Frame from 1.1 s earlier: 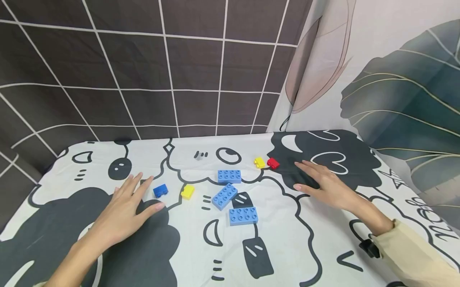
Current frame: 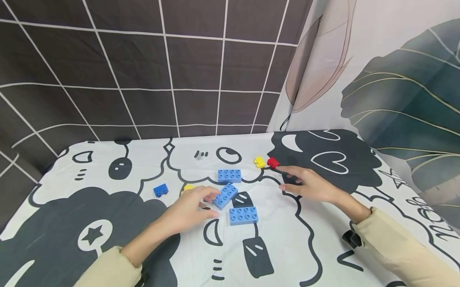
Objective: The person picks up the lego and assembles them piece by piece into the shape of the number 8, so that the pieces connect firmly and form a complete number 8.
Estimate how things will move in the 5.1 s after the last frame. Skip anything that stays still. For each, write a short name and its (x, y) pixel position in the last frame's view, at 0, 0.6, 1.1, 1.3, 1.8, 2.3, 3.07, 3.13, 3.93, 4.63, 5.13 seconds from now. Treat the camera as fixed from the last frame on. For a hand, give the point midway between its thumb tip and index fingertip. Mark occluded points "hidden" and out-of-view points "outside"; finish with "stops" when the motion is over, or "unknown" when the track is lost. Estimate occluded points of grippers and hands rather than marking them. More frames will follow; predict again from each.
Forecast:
small red brick: (273, 163) (273, 163) (273, 163) (273, 163) (272, 162) (274, 163) (274, 164) (275, 164) (272, 176) (262, 195) (258, 206)
left hand: (222, 204) (236, 213) (237, 216) stops
right hand: (282, 179) (281, 171) (280, 162) (279, 161) (275, 162) (276, 163) (277, 166) (277, 166) (276, 178) (266, 197) (262, 207)

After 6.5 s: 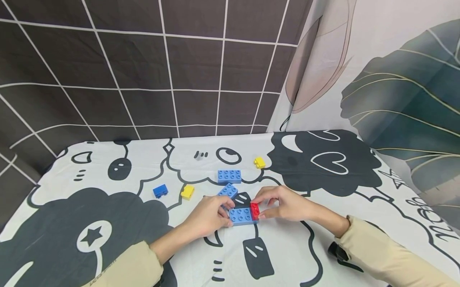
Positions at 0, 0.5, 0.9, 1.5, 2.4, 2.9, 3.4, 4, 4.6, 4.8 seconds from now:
left hand: (236, 218) (237, 218) (237, 218) (237, 218) (217, 193) (195, 187) (189, 190) stops

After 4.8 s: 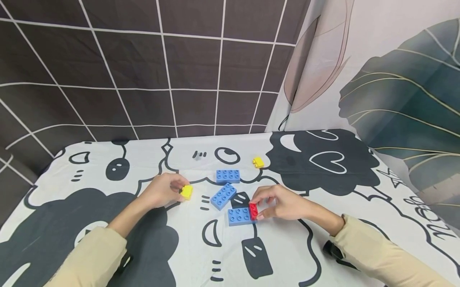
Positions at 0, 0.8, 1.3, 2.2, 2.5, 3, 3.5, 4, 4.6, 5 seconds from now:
small yellow brick: (186, 191) (197, 193) (211, 202) (227, 211) (227, 212) (230, 212) stops
left hand: (187, 193) (200, 194) (215, 204) (231, 214) (234, 215) stops

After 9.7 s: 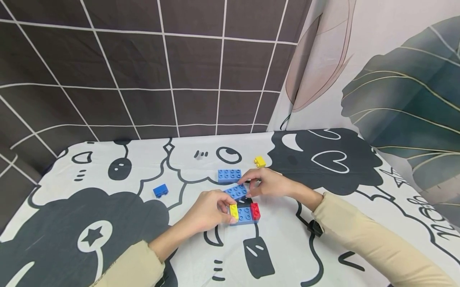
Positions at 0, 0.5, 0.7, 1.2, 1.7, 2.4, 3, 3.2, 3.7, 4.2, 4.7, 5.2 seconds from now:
long light blue brick: (236, 192) (236, 192) (236, 193) (239, 194) (246, 189) (251, 196) (246, 205) stops
right hand: (246, 192) (244, 193) (245, 194) (250, 194) (257, 189) (263, 195) (259, 204) (258, 207) stops

